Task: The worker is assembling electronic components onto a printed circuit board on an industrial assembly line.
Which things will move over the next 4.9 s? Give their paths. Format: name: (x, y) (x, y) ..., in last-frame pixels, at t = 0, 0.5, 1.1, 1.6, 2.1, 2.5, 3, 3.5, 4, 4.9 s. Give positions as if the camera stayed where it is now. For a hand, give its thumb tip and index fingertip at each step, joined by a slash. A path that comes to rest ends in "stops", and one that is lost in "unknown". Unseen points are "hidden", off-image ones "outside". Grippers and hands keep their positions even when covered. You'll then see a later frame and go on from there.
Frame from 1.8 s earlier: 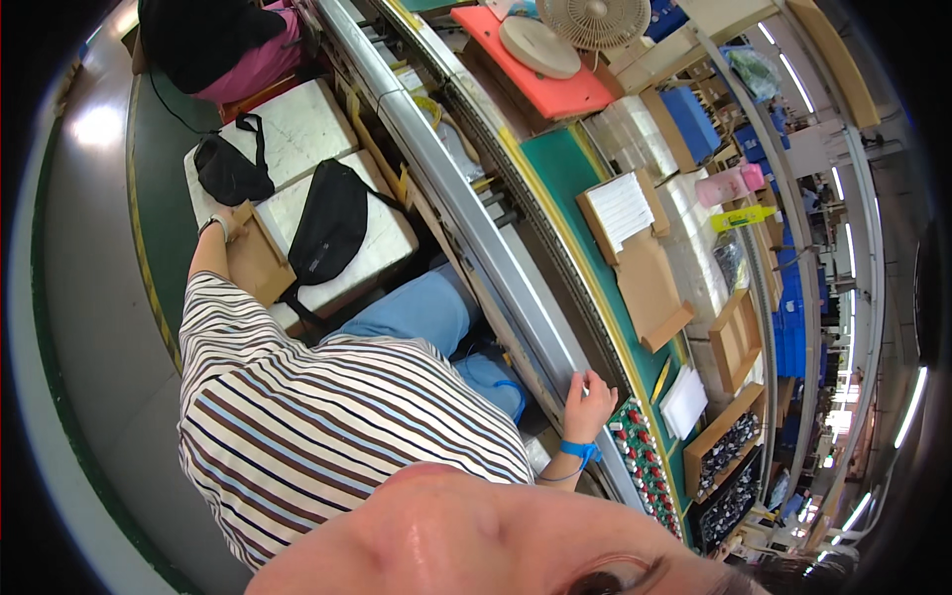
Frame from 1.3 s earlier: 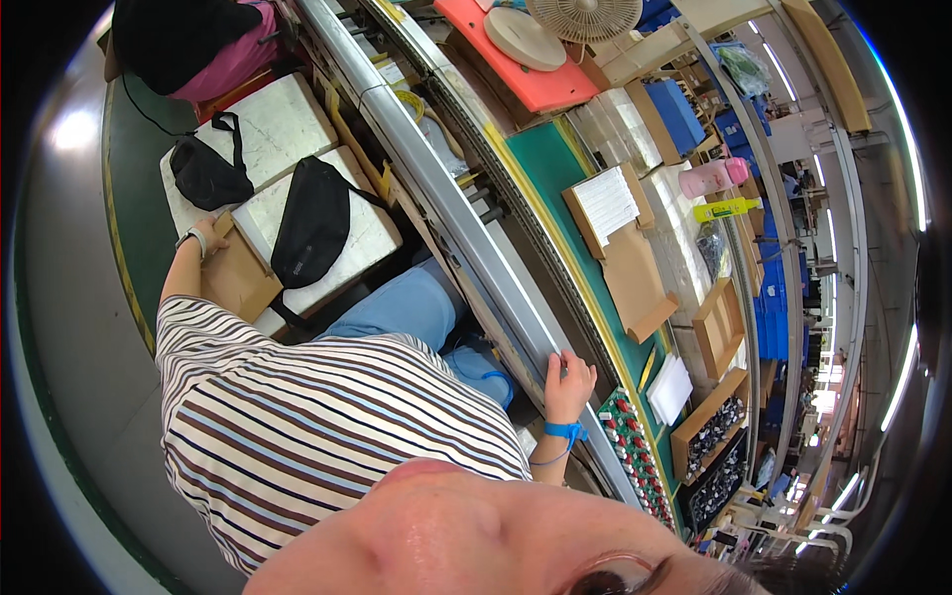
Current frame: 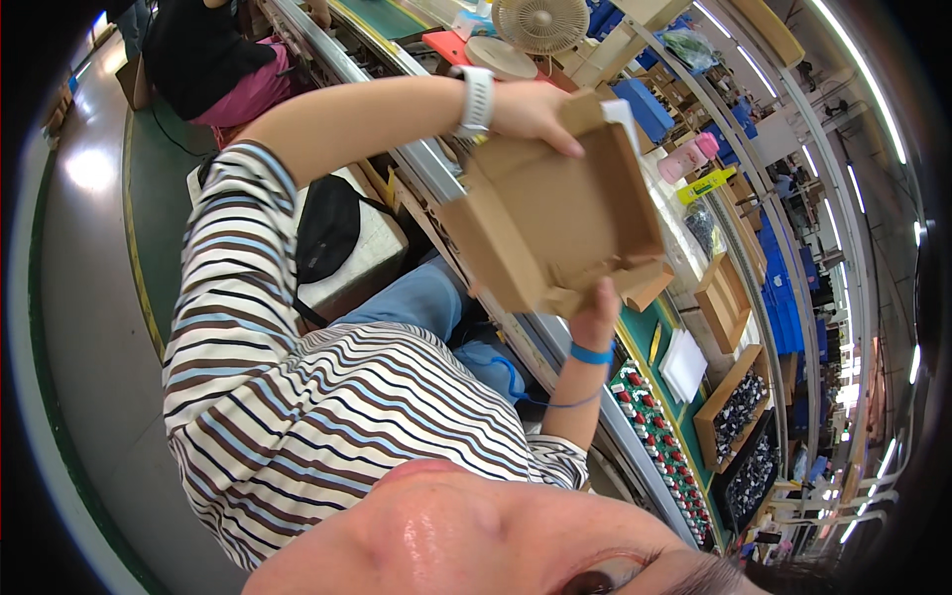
shallow brown cardboard box with open lid: (558, 216) (629, 360) (624, 556) (562, 506) (557, 501) (573, 475) (573, 475) (573, 475) (573, 475) (559, 497)
white foam sheet: (620, 122) (708, 310) (652, 520) hidden hidden hidden hidden hidden hidden (555, 470)
left hand: (573, 157)/(581, 133) (664, 335)/(676, 325) (587, 326)/(609, 306) (540, 270)/(562, 251) (505, 216)/(523, 189) (501, 227)/(519, 195) (511, 239)/(524, 204) (511, 237)/(523, 202) (499, 236)/(517, 205) (514, 219)/(527, 193)
right hand: (601, 284)/(605, 252) (694, 439)/(706, 407) (649, 587)/(657, 573) (576, 498)/(572, 497) (572, 488)/(597, 485) (667, 380)/(689, 379) (671, 346)/(688, 351) (578, 321)/(593, 308) (579, 400)/(581, 393) (571, 483)/(582, 480)

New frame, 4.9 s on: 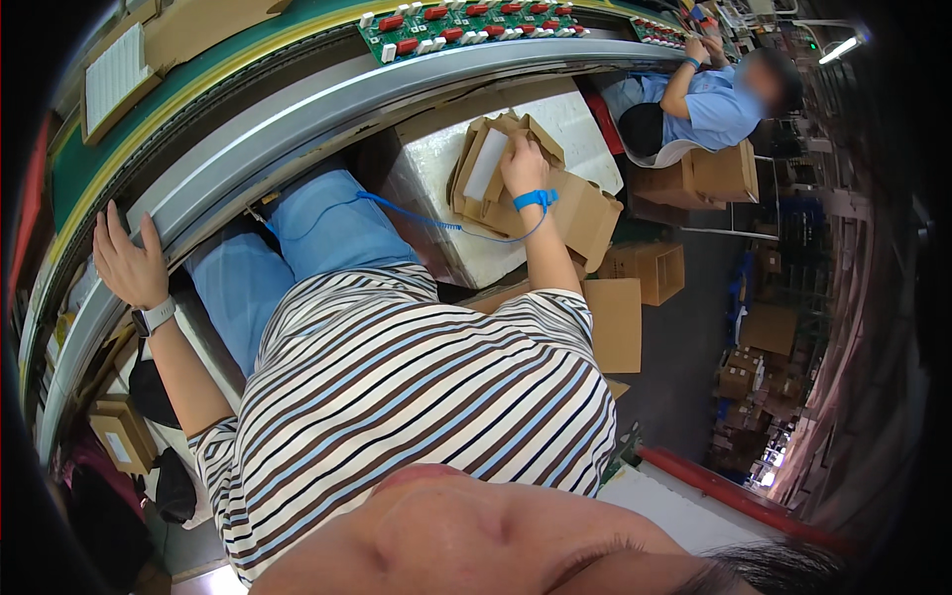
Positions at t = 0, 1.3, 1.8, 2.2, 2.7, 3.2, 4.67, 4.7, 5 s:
shallow brown cardboard box with open lid: (521, 181) (483, 166) (489, 164) (484, 161) (492, 172) (501, 178) (512, 183) stops
white foam sheet: (485, 164) hidden hidden hidden (489, 149) (492, 140) (505, 183) stops
right hand: (510, 152)/(513, 138) (481, 140)/(498, 138) (500, 129)/(511, 134) (492, 122)/(494, 126) (496, 124)/(491, 120) (507, 124)/(502, 118) (473, 146)/(491, 146) stops

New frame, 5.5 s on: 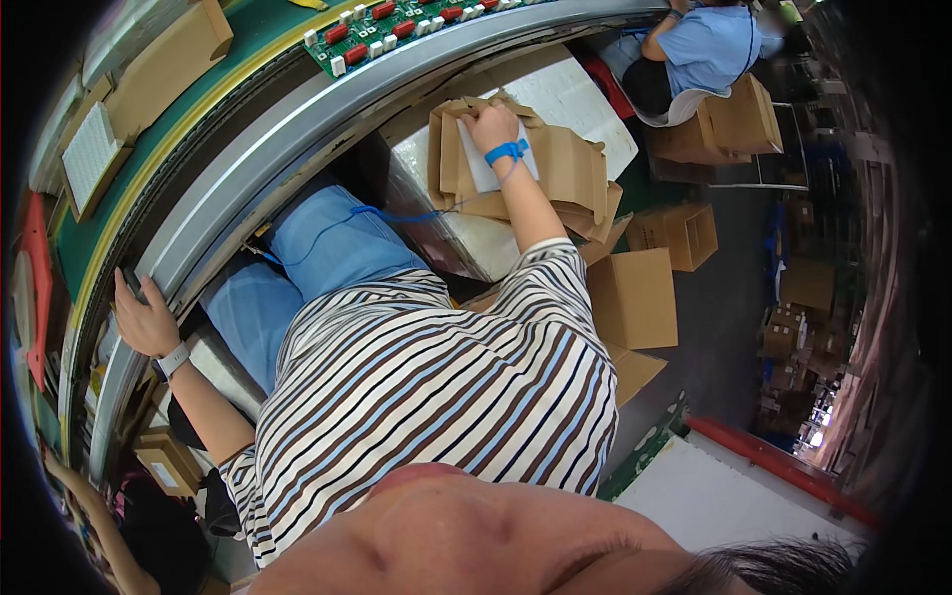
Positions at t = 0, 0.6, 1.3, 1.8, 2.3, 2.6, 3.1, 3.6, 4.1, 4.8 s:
shallow brown cardboard box with open lid: (509, 156) (512, 162) (524, 168) stops
green circuit board with red and white components: (411, 21) (411, 21) (411, 21) (411, 21) (411, 21) (411, 21) (411, 21) (411, 21) (424, 6) outside
left hand: (141, 274)/(117, 266) (143, 276)/(119, 267) (147, 275)/(124, 266) (142, 270)/(116, 263) (139, 263)/(114, 257) (138, 264)/(113, 258) (111, 195)/(87, 181) (101, 159)/(72, 152) (111, 155)/(82, 144) (118, 153)/(89, 141)
right hand: (464, 117)/(474, 113) (473, 118)/(477, 98) (493, 117)/(494, 86) (433, 160)/(446, 136) (433, 156)/(461, 129) (437, 138)/(472, 109) (176, 259)/(153, 260) (160, 242)/(158, 232) (304, 99)/(316, 95) (446, 17)/(461, 16)

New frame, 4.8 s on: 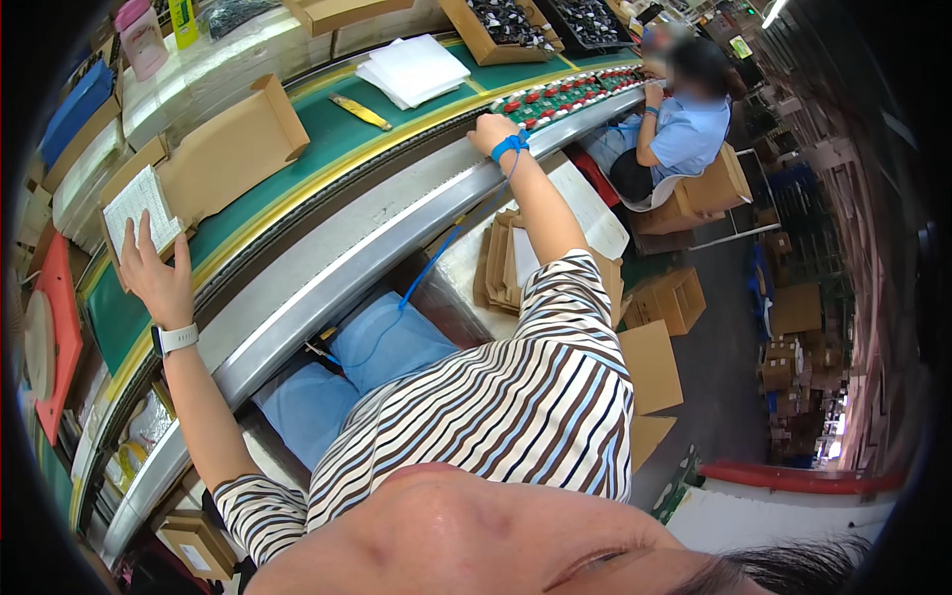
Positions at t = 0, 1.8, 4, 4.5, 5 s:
green circuit board with red and white components: (553, 98) (507, 104) stops
right hand: (470, 135)/(481, 133) (236, 245)/(229, 238) stops

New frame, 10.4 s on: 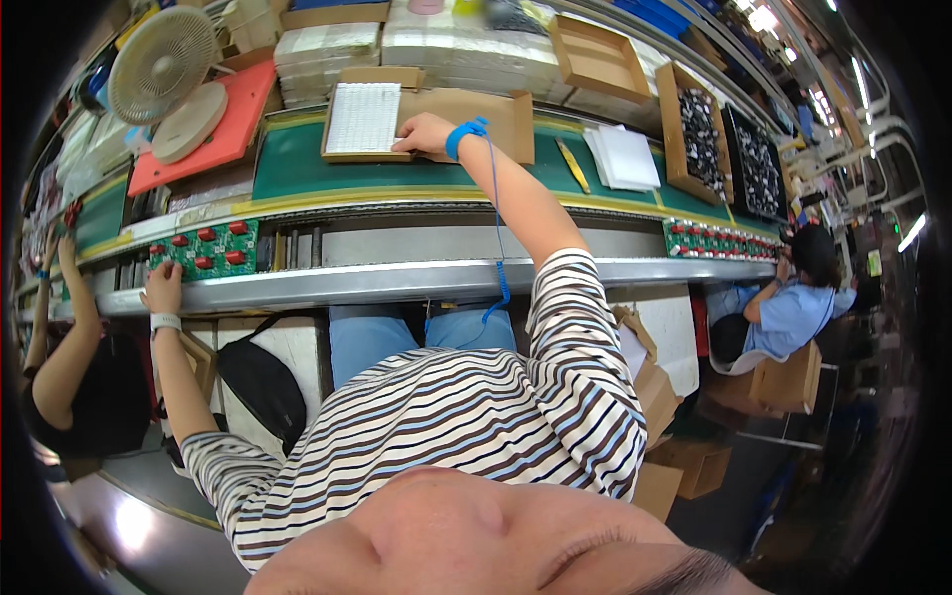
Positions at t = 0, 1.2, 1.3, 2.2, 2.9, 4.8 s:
green circuit board with red capacitors: (202, 251) (349, 239) (349, 239) (349, 239) (343, 241) (370, 238)
small white components: (400, 144) (385, 178) (404, 183) (420, 193) (426, 198) (405, 201)
left hand: (177, 264)/(172, 264) (377, 181)/(385, 185) (392, 184)/(397, 187) (387, 204)/(385, 199) (288, 221)/(282, 201) (293, 253)/(271, 237)
right hand: (393, 149)/(401, 145) (392, 190)/(393, 175) (406, 186)/(402, 171) (421, 197)/(423, 195) (426, 202)/(428, 197) (408, 201)/(408, 197)

